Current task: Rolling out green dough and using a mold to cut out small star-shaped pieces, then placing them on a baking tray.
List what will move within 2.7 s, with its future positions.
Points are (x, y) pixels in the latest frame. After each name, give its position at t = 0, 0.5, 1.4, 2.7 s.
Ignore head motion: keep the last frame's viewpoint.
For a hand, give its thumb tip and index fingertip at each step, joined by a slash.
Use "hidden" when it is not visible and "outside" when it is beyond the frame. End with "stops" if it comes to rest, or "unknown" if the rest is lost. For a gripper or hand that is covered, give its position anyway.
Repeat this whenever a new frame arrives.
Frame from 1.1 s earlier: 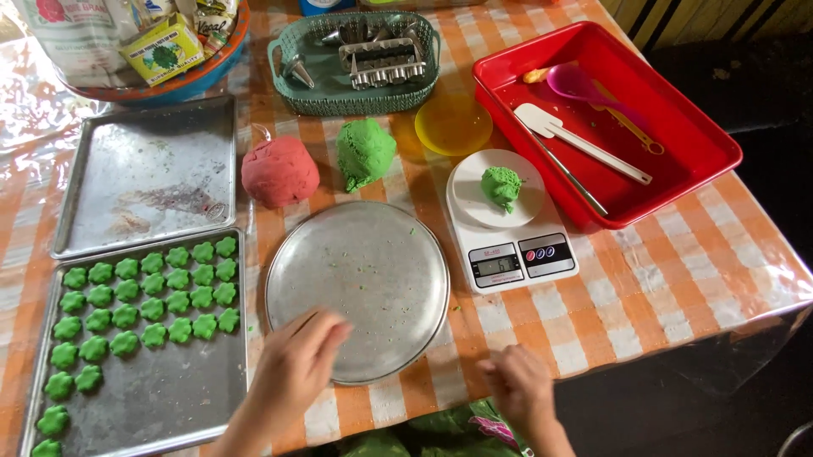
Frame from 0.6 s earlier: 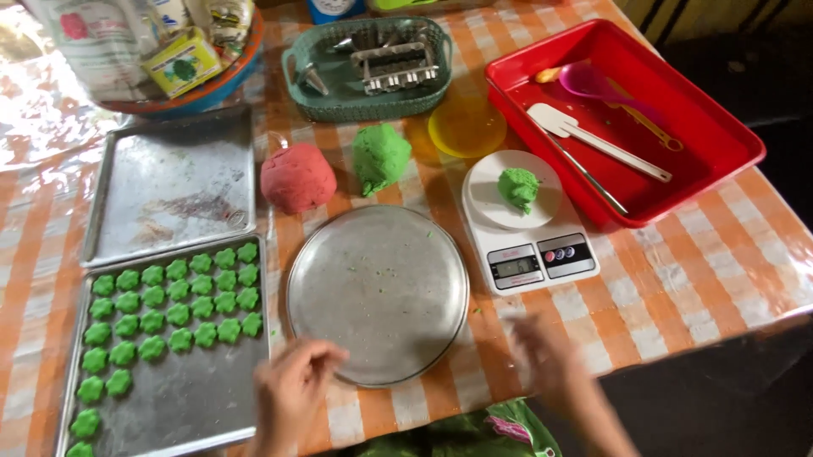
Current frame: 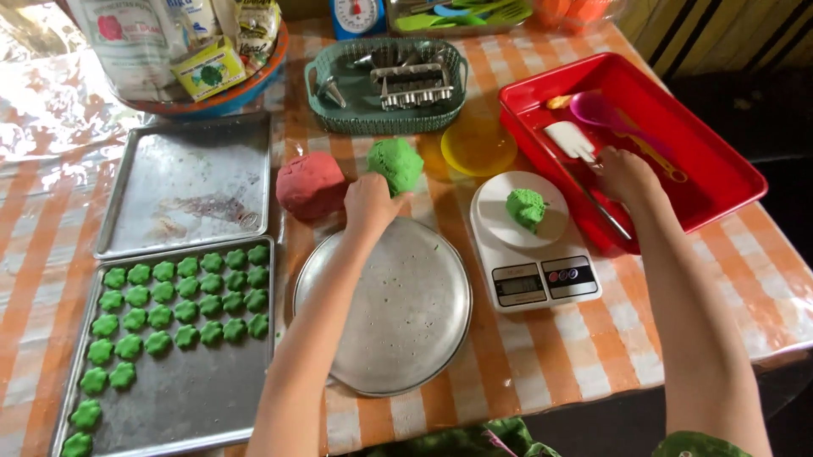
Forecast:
white plastic spatula: (592, 159) (523, 144) (403, 202) (683, 309)
left hand: (410, 197)/(382, 194) (393, 195)/(376, 196) (372, 194)/(372, 204) (354, 194)/(357, 194)
right hand: (592, 178)/(602, 161) (549, 192)/(552, 166) (419, 210)/(397, 193) (666, 330)/(662, 331)

